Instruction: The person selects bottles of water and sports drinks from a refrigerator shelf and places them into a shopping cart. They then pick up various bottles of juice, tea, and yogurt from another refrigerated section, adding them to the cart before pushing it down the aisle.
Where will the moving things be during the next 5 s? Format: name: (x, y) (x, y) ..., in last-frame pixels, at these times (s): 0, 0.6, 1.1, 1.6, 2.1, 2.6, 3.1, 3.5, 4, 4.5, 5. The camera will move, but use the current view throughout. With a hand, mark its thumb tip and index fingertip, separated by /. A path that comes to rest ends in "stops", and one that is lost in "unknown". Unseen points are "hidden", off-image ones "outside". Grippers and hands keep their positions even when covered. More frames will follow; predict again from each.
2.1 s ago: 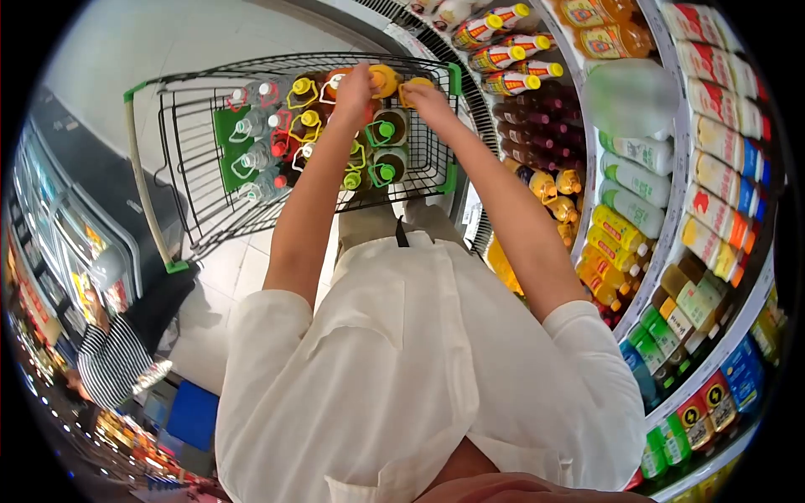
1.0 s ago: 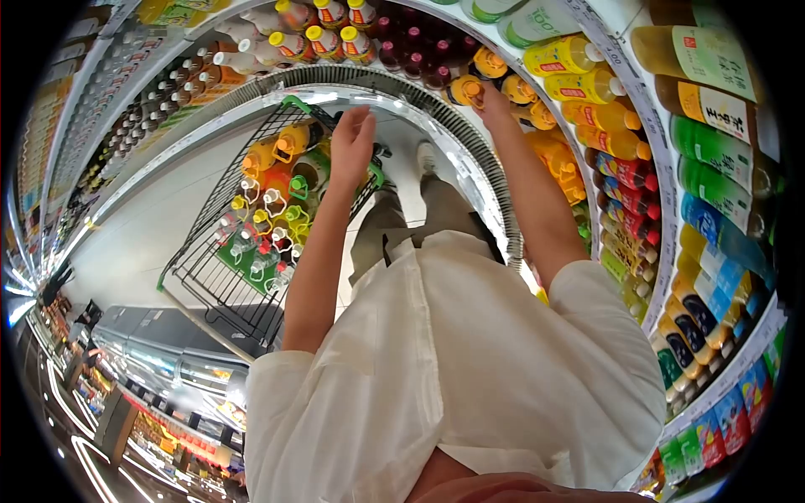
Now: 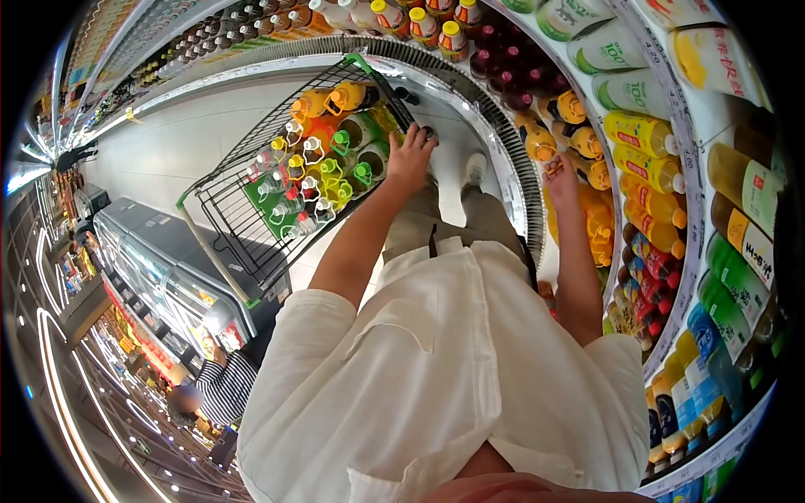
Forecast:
orange juice bottle with dark label: (536, 138) (534, 138) (526, 155) (471, 181) (299, 117) (318, 98) (325, 84) (331, 79) stops
yellow-capped bottle with red and yellow label: (453, 40) (449, 35) (453, 54) (313, 127) (261, 225) (279, 202) (340, 127) (373, 109) (357, 102) hidden hidden
yellow-capped bottle with red and yellow label: (425, 30) (425, 30) (425, 30) (425, 30) (425, 30) (425, 30) (425, 30) (425, 30) (419, 30) (428, 40) (437, 47)
left hand: (424, 157)/(433, 138) (465, 39)/(458, 25) (457, 52)/(444, 40) (276, 151)/(257, 140) (235, 242)/(224, 238) (240, 231)/(228, 222) (298, 140)/(285, 131) (350, 99)/(342, 89) (333, 71)/(317, 59) (390, 6)/outside (371, 12)/(358, 4)
right hand: (561, 153)/(559, 161) (555, 148)/(552, 156) (539, 168)/(537, 179) (473, 166)/(481, 186) (294, 91)/(302, 105) (294, 85)/(309, 96) (307, 66)/(322, 66) (418, 15)/(434, 4) (403, 21)/(417, 10) (412, 44)/(424, 29) (426, 57)/(431, 35)

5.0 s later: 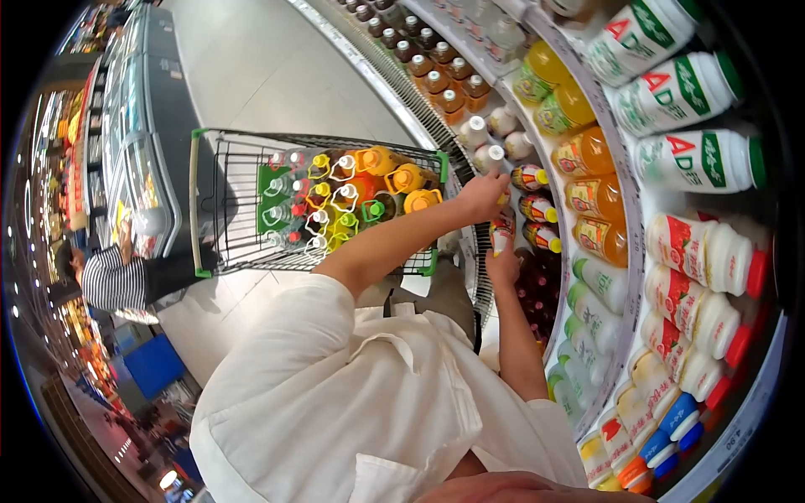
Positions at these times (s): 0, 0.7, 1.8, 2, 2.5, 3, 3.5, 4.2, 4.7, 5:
yellow-capped bottle with red and yellow label: (502, 234) (473, 256) (248, 170) (245, 177) stops
yellow-capped bottle with red and yellow label: (502, 195) (250, 173) (245, 147) stops
white coconut drink bottle: (489, 157) (489, 157) (489, 157) (489, 157) (489, 157) (489, 157) (491, 155) (492, 229) (495, 264) (501, 236)
white coconut drink bottle: (473, 132) (473, 132) (473, 132) (473, 132) (473, 132) (473, 132) (473, 132) (475, 122) (468, 129) (456, 129)
left hand: (502, 206)/(503, 187) (228, 185)/(217, 175) (186, 207)/(185, 199) (196, 250)/(195, 242) (265, 255)/(263, 243) (337, 251)/(337, 237) (371, 257)/(372, 241) (483, 130)/(480, 108) (473, 134)/(473, 127) (448, 123)/(441, 113)
right hand: (490, 252)/(509, 237) (464, 296)/(485, 273) (203, 178)/(214, 163) (196, 178)/(202, 168) (438, 208)/(443, 213) (525, 166)/(544, 175) (480, 158)/(500, 147) (489, 231)/(502, 225) (492, 274)/(506, 265) (497, 242)/(513, 233)

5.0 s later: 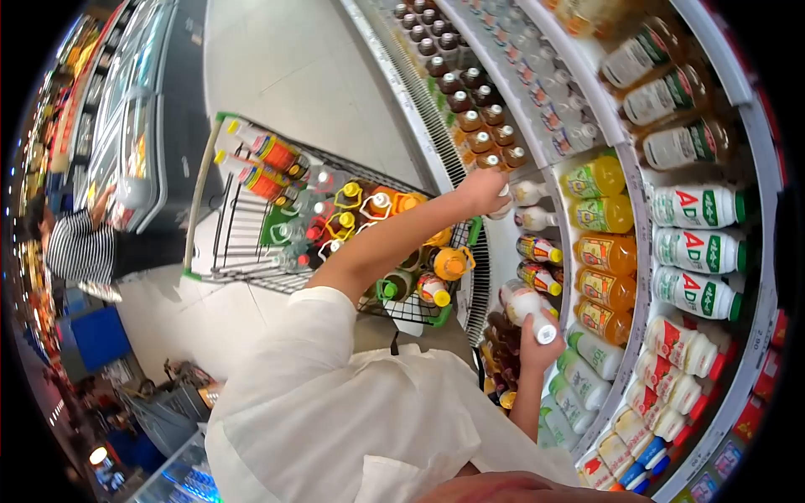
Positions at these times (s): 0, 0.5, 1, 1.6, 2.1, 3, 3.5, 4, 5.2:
wire shopping cart with green corners: (327, 229) (327, 229) (327, 229) (327, 229) (332, 227) (316, 222) (299, 203) (288, 179) (266, 73)
white coconut drink bottle: (528, 309) (351, 227) (232, 221) (223, 250) stops
white coconut drink bottle: (498, 199) (260, 239) (222, 264) (234, 242) stops
left hand: (505, 199)/(500, 186) (231, 251)/(220, 244) (196, 259)/(194, 262) (172, 230)/(161, 228) (193, 247)/(191, 260) (200, 296)/(204, 309) (215, 311)/(224, 321) (278, 306)/(281, 307) (219, 167)/(215, 169)
right hand: (530, 317)/(542, 311) (361, 234)/(371, 211) (209, 215)/(226, 202) (328, 256)/(345, 234) (385, 319)/(392, 312) (402, 271)/(404, 267) (362, 244)/(357, 227) (288, 334)/(281, 314) (297, 126)/(312, 112)

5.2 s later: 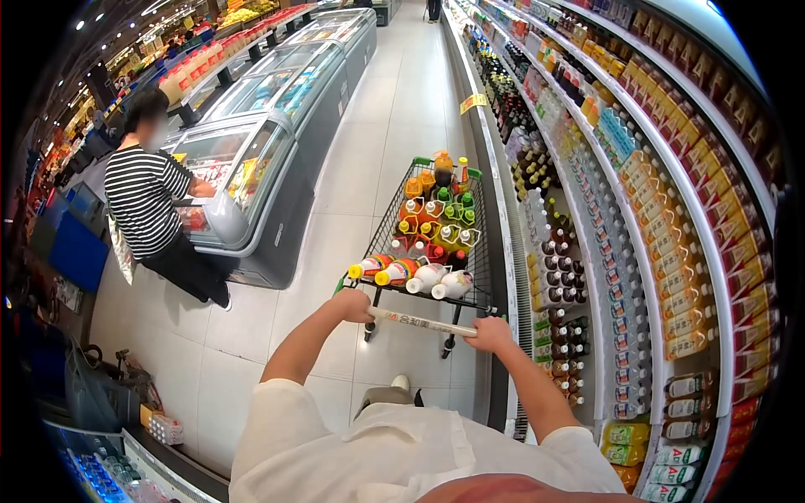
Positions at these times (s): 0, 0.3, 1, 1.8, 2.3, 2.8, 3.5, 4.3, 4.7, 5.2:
wire shopping cart with green corners: (430, 245) (434, 203) (438, 128) (429, 81) (431, 60) (430, 48) (431, 36) (433, 26) (431, 22) (430, 18)
left hand: (372, 321)/(361, 314) (389, 276)/(378, 273) (418, 180)/(408, 182) (412, 103)/(405, 105) (414, 76)/(409, 78) (418, 61)/(413, 62) (420, 43)/(417, 45) (426, 31)/(423, 32) (427, 26)/(424, 27) (427, 22)/(424, 23)
right hand: (465, 338)/(479, 331) (480, 283)/(490, 280) (487, 182)/(495, 182) (463, 107)/(469, 108) (457, 78)/(462, 80) (455, 62)/(460, 64) (452, 46)/(455, 48) (452, 33)/(454, 34) (451, 28)/(453, 29) (449, 24)/(451, 25)

